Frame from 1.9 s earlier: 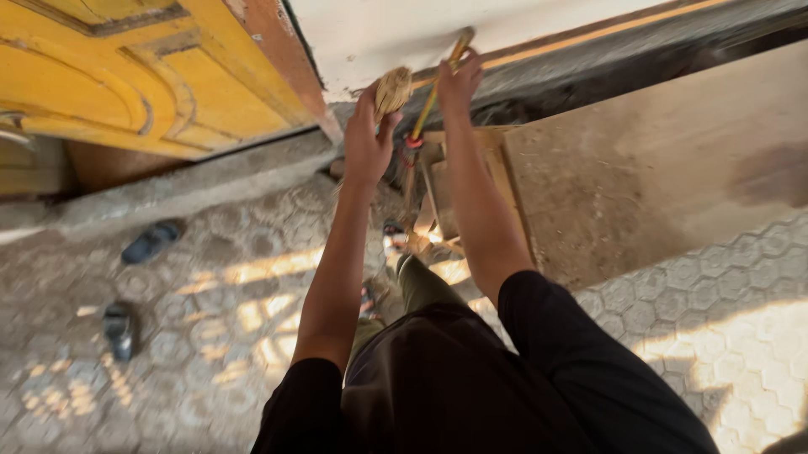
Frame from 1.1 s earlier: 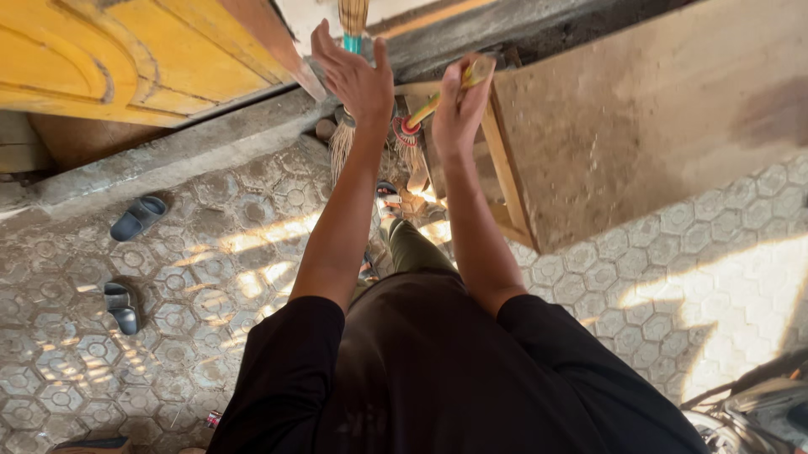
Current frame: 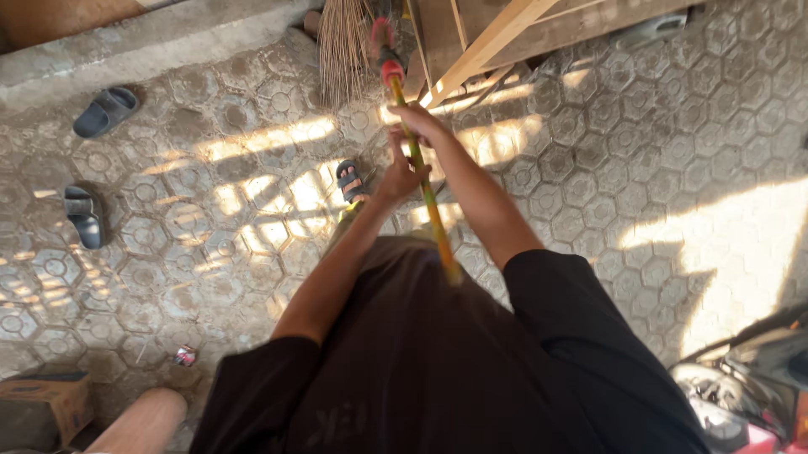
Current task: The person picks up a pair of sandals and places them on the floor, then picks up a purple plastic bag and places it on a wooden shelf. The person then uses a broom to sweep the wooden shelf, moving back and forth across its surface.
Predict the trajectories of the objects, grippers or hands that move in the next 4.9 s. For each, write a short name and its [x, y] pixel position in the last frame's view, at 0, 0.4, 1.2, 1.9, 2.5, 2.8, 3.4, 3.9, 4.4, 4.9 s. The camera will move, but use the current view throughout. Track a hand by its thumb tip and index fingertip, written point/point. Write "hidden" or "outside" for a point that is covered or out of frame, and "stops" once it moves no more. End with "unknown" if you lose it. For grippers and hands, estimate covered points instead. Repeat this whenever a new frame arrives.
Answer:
stick broom with yellow-green handle and red band: [394, 76] [380, 74] [436, 114] [446, 65] outside outside outside [382, 3] outside outside
left hand: [427, 166]/[402, 137] [390, 107]/[358, 99] [383, 161]/[382, 150] [468, 80]/[416, 48] [547, 48]/[491, 19] [514, 31]/[458, 2] [415, 7]/outside [437, 8]/outside outside [549, 11]/outside
right hand: [388, 110]/[392, 122] [413, 142]/[416, 126] [406, 128]/[438, 98] [468, 83]/[470, 29] outside outside outside [396, 36]/outside outside outside

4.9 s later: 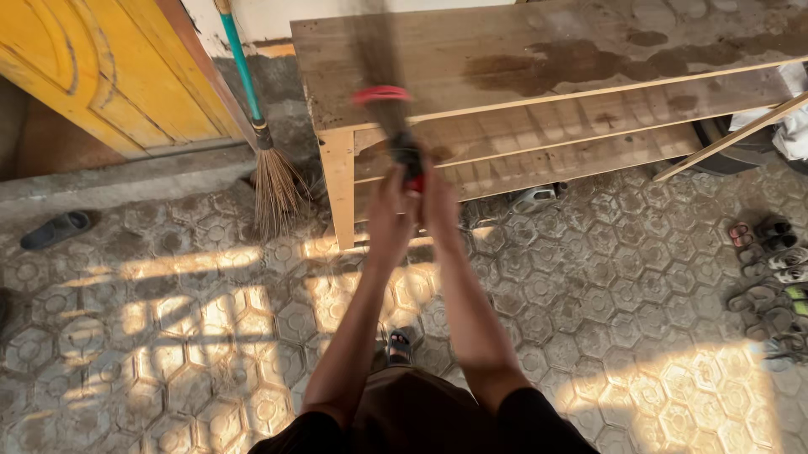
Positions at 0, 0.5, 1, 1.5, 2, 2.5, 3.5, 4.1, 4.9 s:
stick broom with yellow-green handle and red band: [408, 159] [392, 201] [381, 221] [351, 231] [362, 206] [406, 153] [448, 133] [431, 151] [594, 178]
left hand: [411, 191]/[398, 164] [416, 217]/[397, 189] [415, 228]/[376, 200] [398, 236]/[368, 205] [362, 233]/[340, 202] [369, 203]/[351, 173] [469, 151]/[435, 127] [452, 172]/[420, 148] [458, 191]/[442, 160]
right hand: [420, 179]/[424, 151] [393, 222]/[404, 185] [383, 238]/[389, 207] [365, 255]/[372, 234] [350, 228]/[372, 191] [396, 175]/[440, 133] [452, 158]/[458, 127] [437, 150]/[434, 153] [560, 188]/[602, 169]

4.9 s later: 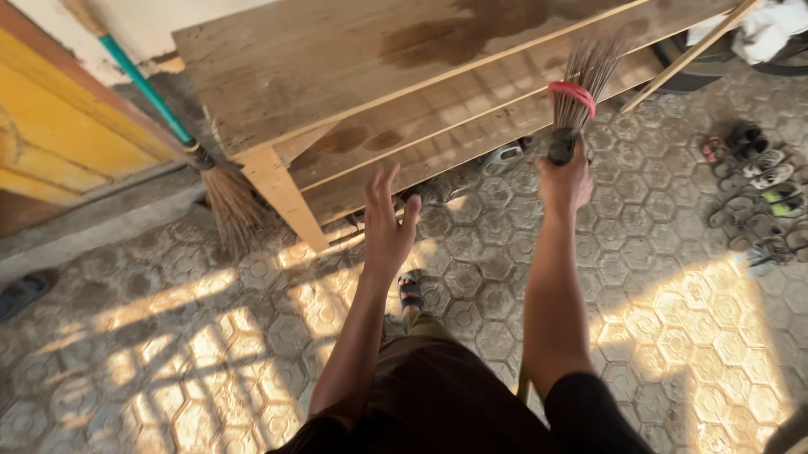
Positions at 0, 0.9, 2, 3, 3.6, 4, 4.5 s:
stick broom with yellow-green handle and red band: [562, 146] [353, 221] [450, 190] [565, 112] [447, 122] [593, 83] [715, 48]
left hand: [417, 198]/[394, 167] [372, 222]/[335, 206] [493, 204]/[453, 191] [467, 175]/[450, 141] [475, 148]/[447, 122] [622, 108]/[596, 81] [737, 66]/[724, 44]
right hand: [529, 162]/[569, 135] [365, 239]/[361, 213] [455, 202]/[446, 183] [552, 125]/[580, 104] [447, 136]/[446, 101] [588, 94]/[593, 66] [710, 66]/[720, 36]

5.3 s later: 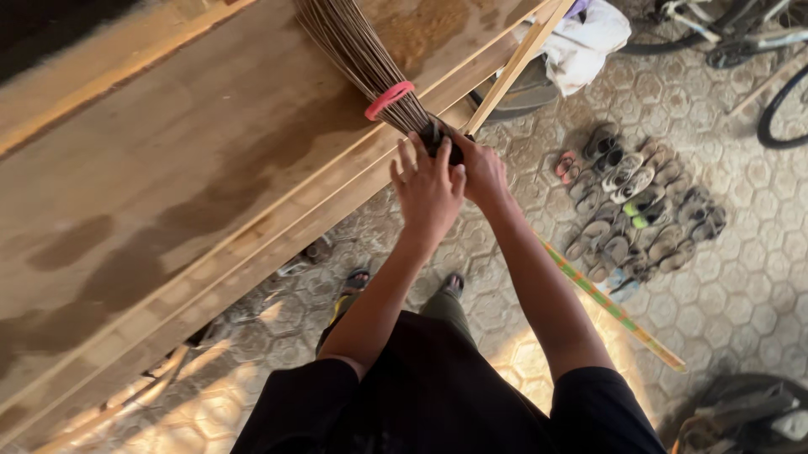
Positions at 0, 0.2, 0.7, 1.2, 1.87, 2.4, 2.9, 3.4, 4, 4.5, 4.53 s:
stick broom with yellow-green handle and red band: [439, 141] [457, 112] [571, 26] [461, 97] [406, 175] [482, 102] [473, 129] [469, 94] outside [450, 64] [464, 57]
left hand: [461, 166]/[444, 139] [471, 134]/[462, 111] [506, 134]/[469, 109] [488, 162]/[437, 137] [439, 198]/[377, 184] [469, 197]/[425, 170] [471, 183]/[436, 156] [492, 137]/[496, 80] [518, 121]/[518, 57] [469, 100]/[460, 39] [469, 99]/[461, 39]
right hand: [446, 167]/[443, 120] [461, 134]/[459, 92] [558, 41]/[578, 16] [457, 120]/[462, 81] [413, 195]/[411, 164] [472, 116]/[480, 99] [467, 151]/[480, 129] [473, 116]/[476, 98] [580, 17]/outside [455, 86]/[463, 65] [466, 75]/[479, 58]

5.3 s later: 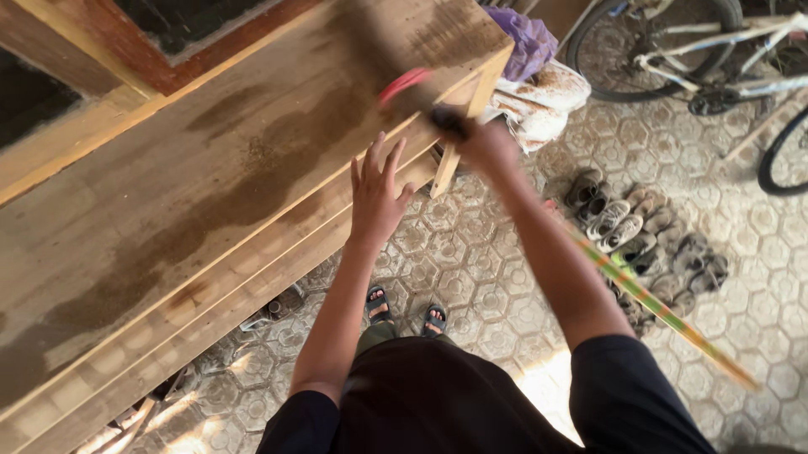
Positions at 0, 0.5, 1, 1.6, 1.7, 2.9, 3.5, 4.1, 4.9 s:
stick broom with yellow-green handle and red band: [449, 122] [515, 187] [525, 195] [531, 181] [575, 167] [506, 58] [482, 100] [406, 130] [511, 106]
left hand: [413, 186]/[401, 139] [504, 225]/[497, 176] [526, 231]/[533, 179] [509, 210]/[524, 177] [502, 208]/[513, 176] [411, 214]/[393, 164] [422, 201]/[389, 141] [404, 227]/[343, 188] [426, 238]/[372, 195]
right hand: [440, 135]/[457, 129] [503, 202]/[506, 192] [513, 215]/[518, 205] [523, 194]/[528, 193] [562, 179]/[568, 175] [489, 70]/[498, 61] [464, 111]/[487, 98] [399, 150]/[420, 128] [497, 121]/[510, 107]

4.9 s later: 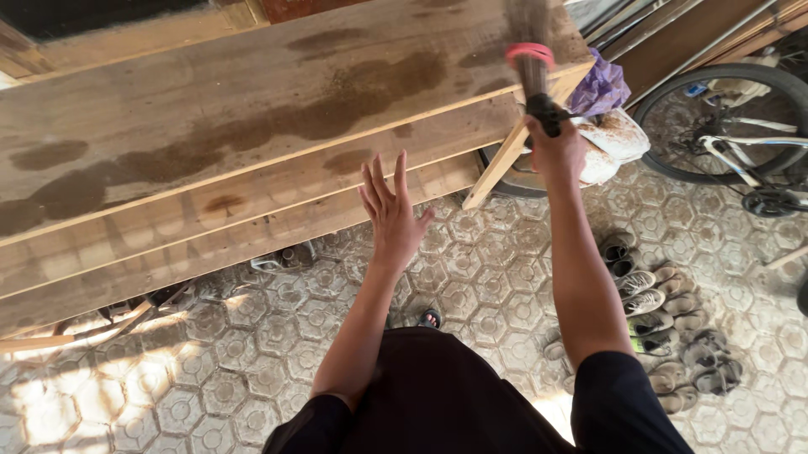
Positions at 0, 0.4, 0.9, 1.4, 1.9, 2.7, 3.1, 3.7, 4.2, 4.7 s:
stick broom with yellow-green handle and red band: [545, 113] [419, 179] [562, 141] [475, 182] [550, 130] [293, 278] [396, 137] [209, 332] [447, 119] [335, 245]
left hand: [438, 209]/[400, 151] [439, 224]/[420, 160] [480, 217]/[467, 165] [455, 206]/[433, 171] [488, 203]/[468, 159] [357, 243]/[306, 219] [337, 267]/[291, 245] [260, 319]/[211, 313] [396, 225]/[371, 195] [366, 275]/[319, 246]
right hand: [529, 123]/[544, 115] [410, 197]/[420, 184] [540, 150]/[554, 157] [464, 198]/[477, 187] [536, 141]/[551, 132] [311, 283]/[294, 248] [384, 153]/[406, 134] [222, 339]/[218, 311] [432, 139]/[464, 124] [341, 262]/[337, 230]

